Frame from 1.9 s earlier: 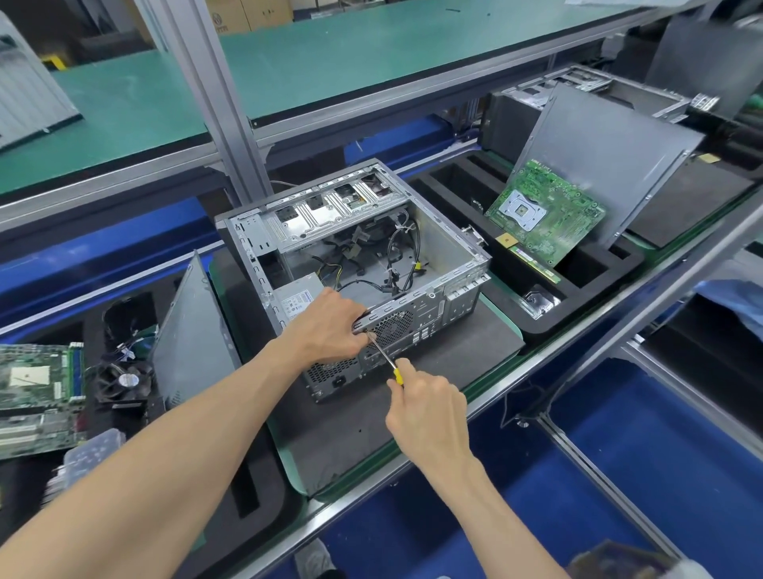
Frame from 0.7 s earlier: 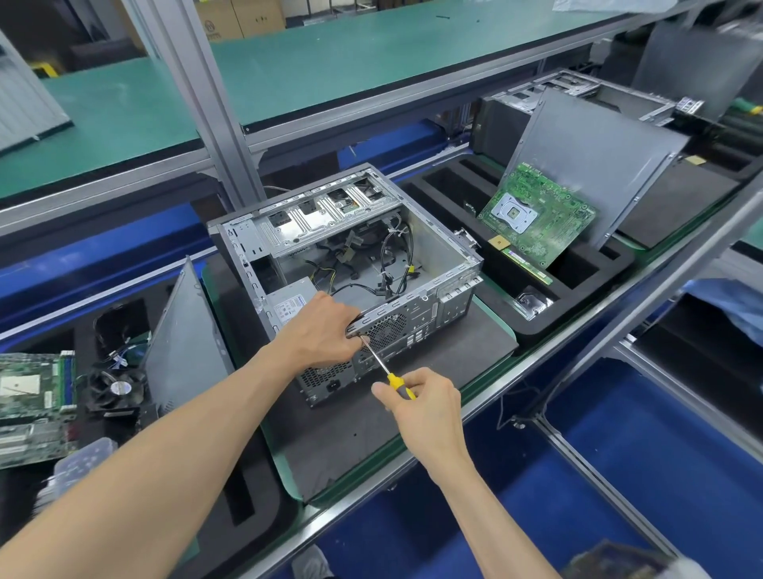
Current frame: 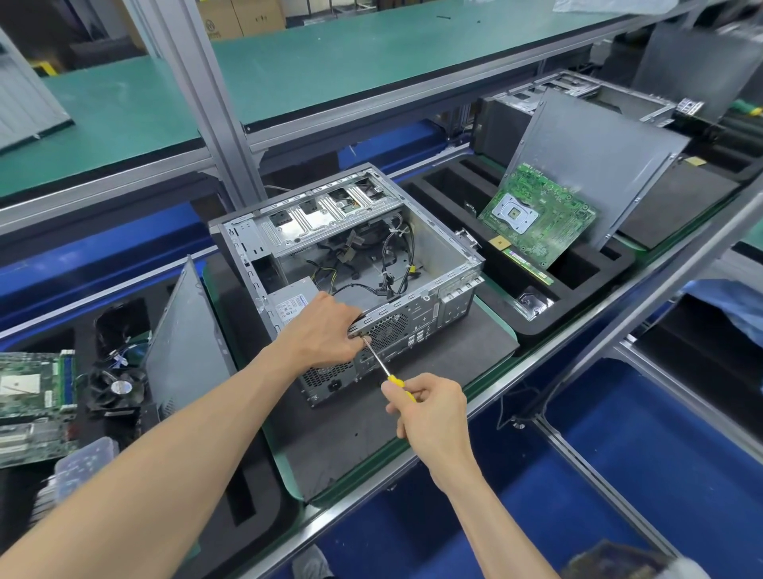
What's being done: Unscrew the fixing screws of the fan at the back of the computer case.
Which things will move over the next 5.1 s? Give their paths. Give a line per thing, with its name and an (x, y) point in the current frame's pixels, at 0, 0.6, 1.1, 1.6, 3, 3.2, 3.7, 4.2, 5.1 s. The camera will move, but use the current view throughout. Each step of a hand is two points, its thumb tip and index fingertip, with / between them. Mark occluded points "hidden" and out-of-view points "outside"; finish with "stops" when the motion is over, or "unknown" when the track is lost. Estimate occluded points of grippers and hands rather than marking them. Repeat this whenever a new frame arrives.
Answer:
yellow and black screwdriver: (393, 380) (385, 371) (395, 382) (400, 381) (411, 390) (406, 393) (392, 397) stops
left hand: (367, 333)/(342, 335) (362, 335)/(370, 311) (361, 339)/(364, 335) (358, 344)/(360, 341) (405, 309)/(391, 276) (400, 325)/(383, 313) (395, 332)/(380, 324) stops
right hand: (388, 378)/(392, 398) (384, 374)/(388, 383) (405, 369)/(391, 397) (387, 383)/(406, 376) (405, 390)/(406, 397) (402, 393)/(401, 402) (389, 398)/(387, 410) (392, 398)/(387, 414) (396, 396)/(384, 408)

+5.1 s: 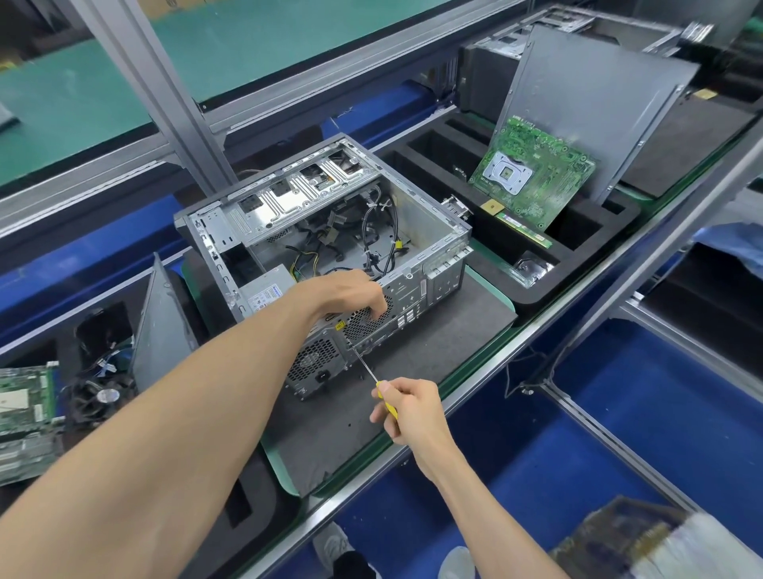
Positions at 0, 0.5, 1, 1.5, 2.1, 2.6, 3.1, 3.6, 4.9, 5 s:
right hand: (385, 382)/(373, 397) (373, 387)/(384, 397) (377, 386)/(381, 402) (385, 383)/(378, 412) (384, 380)/(374, 408) (381, 385)/(361, 416) (380, 386)/(360, 409) (381, 385)/(357, 409) (375, 385)/(379, 397) (386, 380)/(379, 412)

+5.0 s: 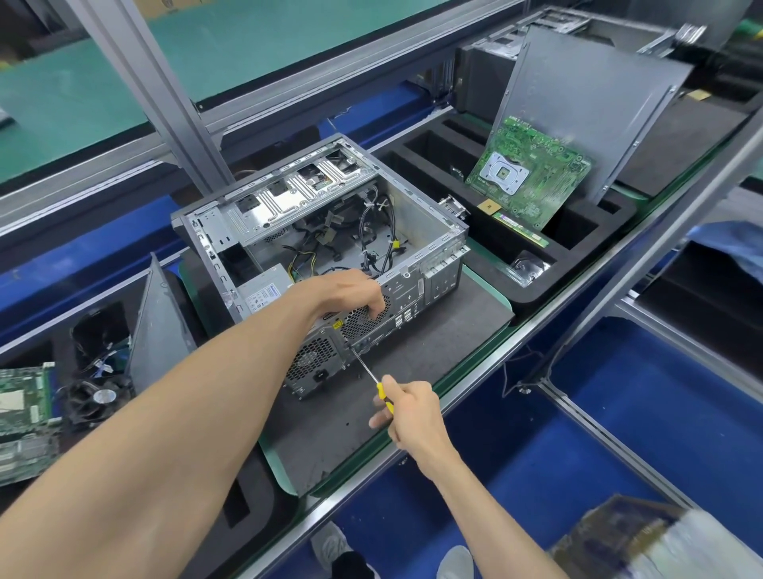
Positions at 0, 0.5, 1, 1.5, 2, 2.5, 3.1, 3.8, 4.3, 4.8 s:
yellow and black screwdriver: (381, 389) (382, 390) (387, 388) (396, 388) (409, 372) (422, 356) (421, 354) (425, 357) (425, 358) (419, 349)
right hand: (384, 378)/(377, 411) (387, 380)/(380, 405) (377, 391)/(390, 391) (391, 387)/(396, 391) (401, 388)/(387, 343) (427, 367)/(418, 354) (427, 362)/(416, 354) (424, 348)/(417, 376) stops

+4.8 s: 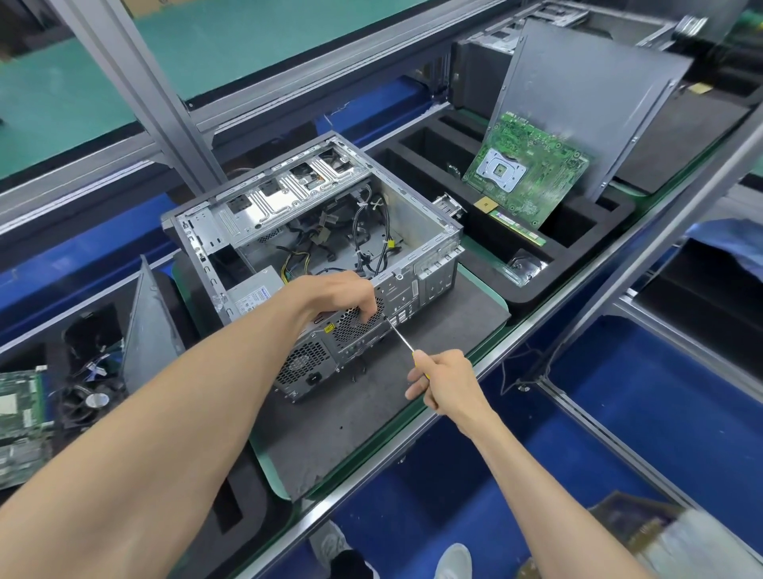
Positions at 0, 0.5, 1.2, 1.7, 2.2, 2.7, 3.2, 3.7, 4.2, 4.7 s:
right hand: (418, 350)/(411, 380) (414, 350)/(395, 386) (417, 349)/(426, 382) (413, 352)/(419, 384) (414, 350)/(415, 388) (412, 354)/(399, 390) (418, 353)/(402, 387) (417, 355)/(405, 389) (427, 349)/(424, 376) (421, 353)/(426, 377)

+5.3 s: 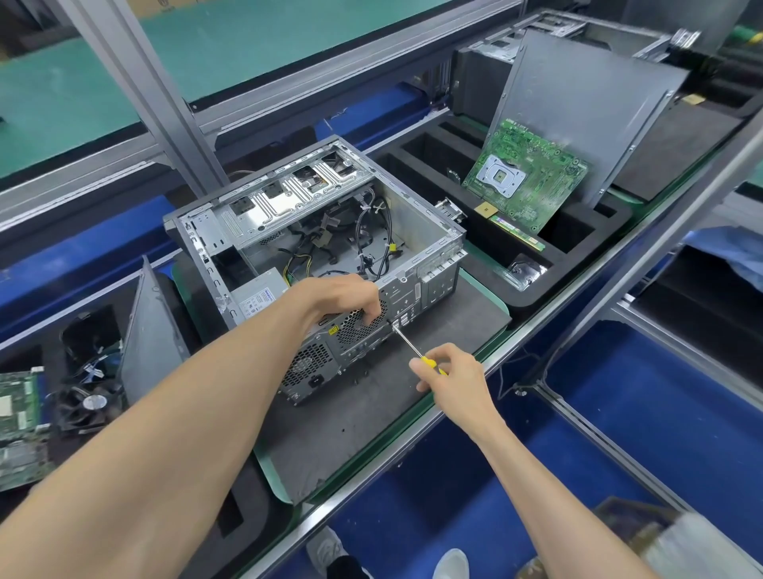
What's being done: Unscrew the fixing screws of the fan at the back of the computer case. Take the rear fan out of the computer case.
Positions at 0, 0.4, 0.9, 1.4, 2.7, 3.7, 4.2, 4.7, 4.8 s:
yellow and black screwdriver: (427, 361) (426, 362) (430, 354) (429, 345) (411, 334) stops
black square case fan: hidden hidden hidden hidden (364, 256) (331, 204) (419, 155) (466, 172) (474, 182)
left hand: (369, 322)/(362, 314) (369, 322)/(365, 319) (367, 323)/(363, 318) (369, 322)/(358, 316) (347, 183)/(384, 225) (277, 188)/(336, 193) (339, 195)/(376, 226) (414, 201)/(414, 208) (416, 195)/(409, 202)
right hand: (415, 357)/(424, 364) (411, 362)/(424, 357) (421, 359)/(416, 359) (418, 355)/(410, 347) (417, 261)/(412, 245) (345, 181)/(349, 206) (437, 160)/(431, 172) (484, 173)/(481, 170) (491, 182)/(488, 186)

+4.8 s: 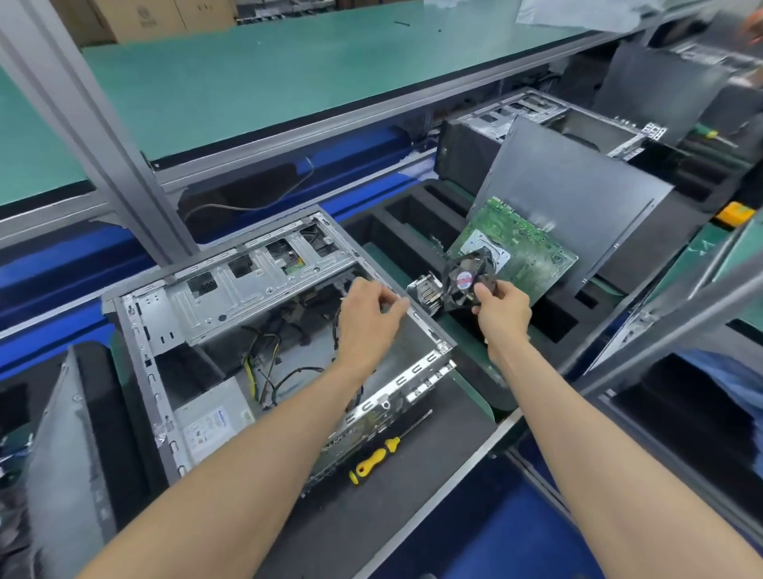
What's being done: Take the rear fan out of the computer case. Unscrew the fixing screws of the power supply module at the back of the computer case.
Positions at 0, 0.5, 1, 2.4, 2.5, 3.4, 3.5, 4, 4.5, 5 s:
yellow and black screwdriver: (389, 446) (389, 446) (389, 446) (389, 446) (389, 446) (426, 412) (426, 414) (417, 431) stops
black square case fan: (465, 279) (457, 315) (453, 320) hidden hidden hidden hidden hidden hidden hidden
left hand: (405, 298)/(398, 307) (422, 287)/(429, 292) (428, 289)/(423, 297) (343, 514)/(339, 511) (333, 538)/(339, 511) (323, 531)/(338, 501) (327, 528)/(340, 499) (329, 533)/(340, 503) (326, 551)/(340, 504) (358, 475)/(358, 462)
right hand: (483, 283)/(479, 285) (468, 317)/(474, 309) (458, 318)/(457, 309) (370, 491)/(357, 471) (376, 484)/(359, 467) (374, 457)/(384, 453) (372, 453)/(379, 452) (378, 463)/(371, 459) (368, 468)/(364, 462) (373, 449)/(368, 452)

